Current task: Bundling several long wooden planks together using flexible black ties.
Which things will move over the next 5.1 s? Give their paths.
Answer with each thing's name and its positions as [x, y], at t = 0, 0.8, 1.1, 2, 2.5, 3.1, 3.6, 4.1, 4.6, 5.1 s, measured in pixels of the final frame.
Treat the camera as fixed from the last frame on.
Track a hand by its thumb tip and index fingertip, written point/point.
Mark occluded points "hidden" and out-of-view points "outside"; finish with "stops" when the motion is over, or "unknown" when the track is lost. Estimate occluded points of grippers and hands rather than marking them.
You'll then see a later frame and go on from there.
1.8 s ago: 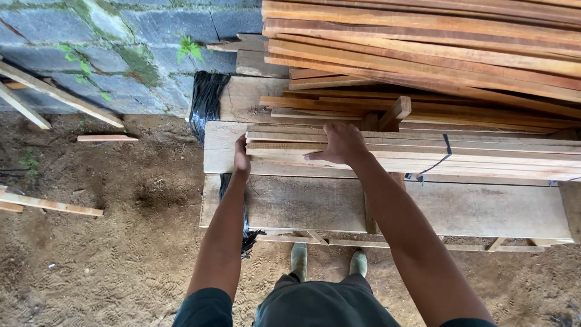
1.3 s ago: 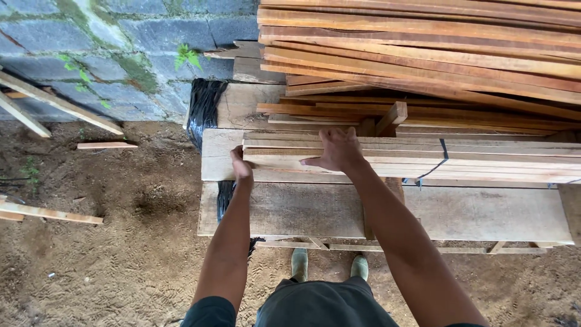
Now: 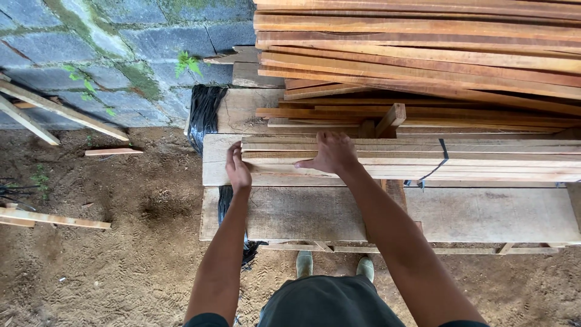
tied bundle of pale wooden planks: [507, 160] [522, 159] [528, 158] [514, 156] [515, 158] [512, 154] [516, 153] [511, 154] [510, 161] [511, 182]
left hand: [236, 153]/[244, 141] [298, 143]/[288, 137] [332, 148]/[316, 135] [390, 170]/[391, 135] [398, 172]/[394, 139] [463, 170]/[467, 134] [458, 173]/[463, 139] [449, 171]/[456, 143] [453, 175]/[456, 148] [464, 195]/[455, 166]
right hand: [299, 168]/[323, 140] [392, 170]/[397, 134] [430, 170]/[448, 137] [427, 169]/[445, 137] [428, 169]/[443, 138] [542, 169]/[549, 134] [554, 171]/[576, 138] [553, 172]/[571, 141] [559, 177]/[570, 148] [564, 193]/[565, 169]

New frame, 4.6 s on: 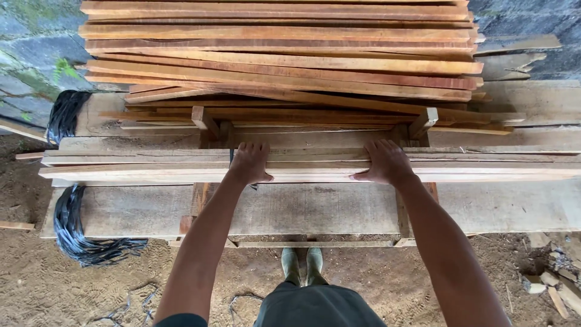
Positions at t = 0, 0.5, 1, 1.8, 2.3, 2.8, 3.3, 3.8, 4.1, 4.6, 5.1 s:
tied bundle of pale wooden planks: [315, 164] [312, 185] [313, 160] stops
left hand: [268, 178]/[264, 152] [266, 198]/[261, 170] [266, 166]/[262, 143] [309, 159]/[309, 139] [270, 164]/[268, 144] [263, 165]/[258, 145] [262, 166]/[257, 146] [265, 167]/[257, 153] [267, 167]/[265, 148] [270, 166]/[269, 148] [263, 169]/[277, 156]
right hand: [357, 179]/[368, 151] [355, 195]/[367, 171] [353, 164]/[362, 139] [312, 161]/[313, 142] [351, 166]/[356, 140] [358, 162]/[368, 138] [358, 161]/[368, 140] [357, 159]/[368, 140] [357, 162]/[368, 143] [363, 159]/[369, 148] [367, 182]/[359, 155]

